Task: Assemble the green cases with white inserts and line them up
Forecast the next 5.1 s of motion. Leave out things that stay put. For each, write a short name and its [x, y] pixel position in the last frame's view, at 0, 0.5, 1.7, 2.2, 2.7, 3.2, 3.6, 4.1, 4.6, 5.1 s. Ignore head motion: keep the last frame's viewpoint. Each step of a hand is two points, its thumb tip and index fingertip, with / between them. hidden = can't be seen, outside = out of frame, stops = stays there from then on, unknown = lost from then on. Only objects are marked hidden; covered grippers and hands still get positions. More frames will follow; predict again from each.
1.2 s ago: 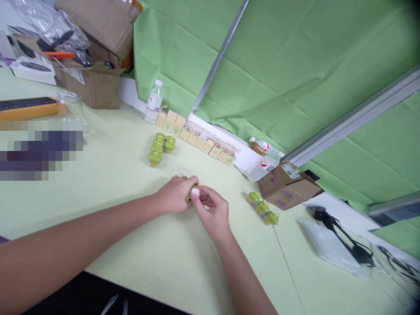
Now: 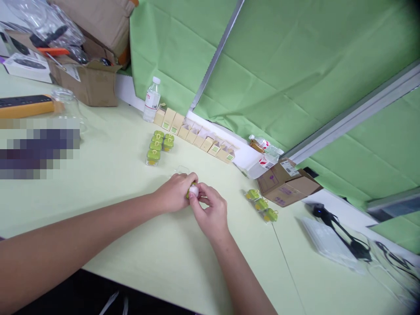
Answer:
green case lid with loop: [190, 190] [192, 189] [195, 188] [202, 185] [200, 188] [196, 172] [200, 179] [201, 181] [200, 183] [201, 184]
white insert: [194, 191] [195, 191] [199, 188] [209, 185] [205, 191] [214, 186] [209, 184] stops
left hand: [193, 195]/[196, 188] [194, 195]/[198, 188] [199, 198]/[206, 187] [208, 186]/[212, 185] [203, 189]/[209, 185] [199, 169]/[204, 172] [204, 181]/[209, 173] [204, 183]/[207, 176] stops
right hand: [194, 196]/[192, 188] [195, 196]/[193, 190] [199, 191]/[201, 183] [206, 185]/[206, 184] [204, 189]/[200, 185] [215, 183]/[215, 181] [211, 185]/[213, 179] [205, 187]/[210, 179] [206, 188]/[207, 182] [206, 187]/[216, 183]

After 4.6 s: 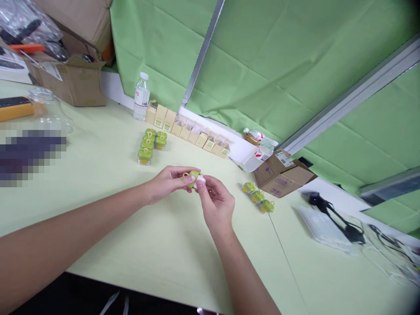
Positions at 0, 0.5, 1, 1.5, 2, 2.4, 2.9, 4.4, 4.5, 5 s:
green case lid with loop: [194, 179] [194, 180] [191, 174] [178, 152] [177, 165] [177, 164] [175, 168] [175, 161] [173, 159] [164, 148]
left hand: [197, 177]/[202, 172] [197, 179]/[203, 174] [194, 171]/[197, 172] [185, 155]/[183, 152] [181, 171]/[182, 161] [181, 170]/[181, 161] [180, 175]/[180, 165] [172, 165]/[177, 164] [170, 162]/[174, 162] [165, 151]/[167, 144]
right hand: [199, 184]/[200, 177] [199, 183]/[210, 178] [203, 181]/[212, 172] [201, 183]/[203, 179] [199, 184]/[201, 179] [199, 185]/[200, 180] [198, 185]/[199, 181] [197, 187]/[195, 184] stops

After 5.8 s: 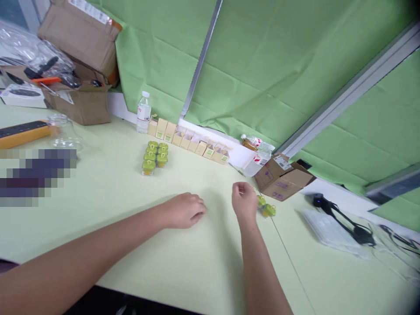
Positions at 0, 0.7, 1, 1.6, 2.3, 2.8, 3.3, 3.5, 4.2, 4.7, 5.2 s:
green case lid: [270, 210] [220, 201] [195, 197] [207, 193] [200, 194] [200, 196] [202, 197] [201, 198] [195, 205] [194, 193] [194, 186]
clear case cup: [265, 213] [217, 205] [189, 201] [182, 185] [179, 180] [179, 180] [179, 180] [179, 180] [179, 180] hidden hidden
white insert: hidden hidden hidden [203, 198] [196, 199] [195, 202] [197, 203] [198, 203] [200, 209] [204, 205] [206, 194]
left hand: [198, 214]/[199, 218] [194, 205]/[195, 209] [197, 207]/[201, 186] [188, 190]/[187, 177] [192, 201]/[210, 191] [191, 200]/[208, 194] [192, 202]/[210, 197] [191, 201]/[210, 197] [193, 208]/[212, 201] [193, 200]/[201, 193] [196, 196]/[197, 183]
right hand: [236, 185]/[234, 186] [262, 207]/[261, 207] [205, 192]/[200, 192] [210, 186]/[211, 189] [196, 195]/[196, 190] [194, 199]/[195, 191] [196, 201]/[193, 193] [197, 201]/[194, 195] [199, 206]/[193, 197] [203, 201]/[199, 192] [203, 198]/[203, 188]

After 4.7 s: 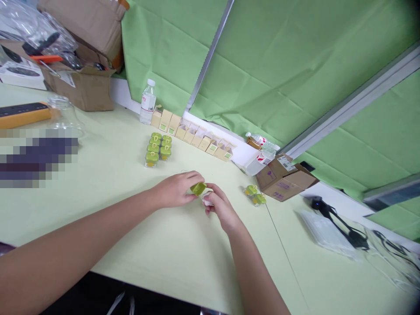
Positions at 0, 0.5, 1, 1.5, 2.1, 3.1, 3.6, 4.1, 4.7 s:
green case lid: [198, 188] [199, 181] [201, 181] [205, 183] [205, 187] [211, 185] stops
white insert: [207, 200] [210, 190] hidden hidden hidden hidden hidden hidden [202, 194]
small yellow loop: hidden hidden hidden [209, 174] hidden hidden [200, 186] [205, 185] [204, 174]
left hand: [196, 195]/[205, 188] [200, 191]/[201, 179] [203, 192]/[203, 178] [206, 193]/[206, 177] [204, 198]/[207, 184] [205, 188]/[209, 186] [204, 191]/[206, 192] [199, 185]/[200, 185] [199, 174]/[199, 175]
right hand: [206, 197]/[203, 188] [206, 193]/[207, 183] [204, 192]/[204, 181] [207, 189]/[206, 184] [208, 192]/[208, 189] [214, 190]/[216, 182] [206, 196]/[211, 183] [214, 191]/[213, 178] [208, 192]/[213, 184]

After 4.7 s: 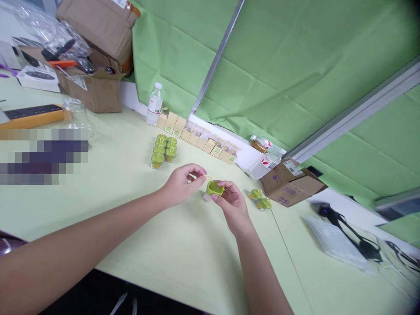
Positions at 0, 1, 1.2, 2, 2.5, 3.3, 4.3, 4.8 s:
green case lid: [215, 188] [195, 205] stops
small yellow loop: [209, 177] [209, 180] [212, 186] [209, 190] [212, 190] [211, 190] [209, 191] [208, 192]
left hand: [205, 177]/[204, 177] [207, 180]/[206, 179] [210, 186]/[209, 186] [208, 191]/[213, 193] [208, 190]/[213, 192] [207, 188]/[212, 191] [205, 192]/[210, 192] [205, 194]/[210, 195]
right hand: [213, 195]/[218, 187] [203, 202]/[205, 192] [214, 192]/[214, 184] [214, 190]/[212, 191] [211, 194]/[213, 187] [210, 194]/[210, 189] [212, 191]/[211, 189] [209, 193]/[210, 192]

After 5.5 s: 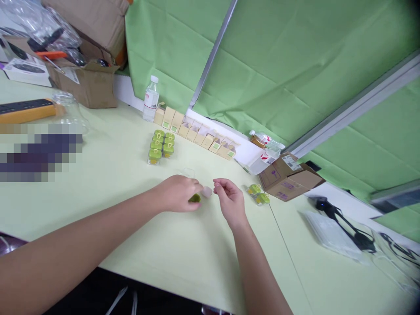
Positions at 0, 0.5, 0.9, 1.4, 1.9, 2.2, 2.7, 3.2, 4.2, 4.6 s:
green case lid: [194, 198] [198, 193] [199, 184] [201, 185] [201, 189] [200, 194] [199, 195] [199, 190] [205, 193] [205, 197]
left hand: [198, 201]/[200, 196] [195, 199]/[206, 194] [194, 191]/[210, 177] [194, 190]/[212, 178] [195, 193]/[214, 183] [196, 195]/[217, 185] [196, 195]/[217, 185] [195, 192]/[215, 183] [197, 196]/[223, 187] [197, 199]/[222, 191]
right hand: [215, 183]/[214, 182] [214, 184]/[218, 185] [216, 183]/[216, 181] [208, 187]/[208, 185] [207, 191]/[205, 190] [208, 192]/[204, 194] [206, 192]/[201, 197] [207, 192]/[200, 189] [206, 190]/[205, 183] [205, 190]/[206, 187]

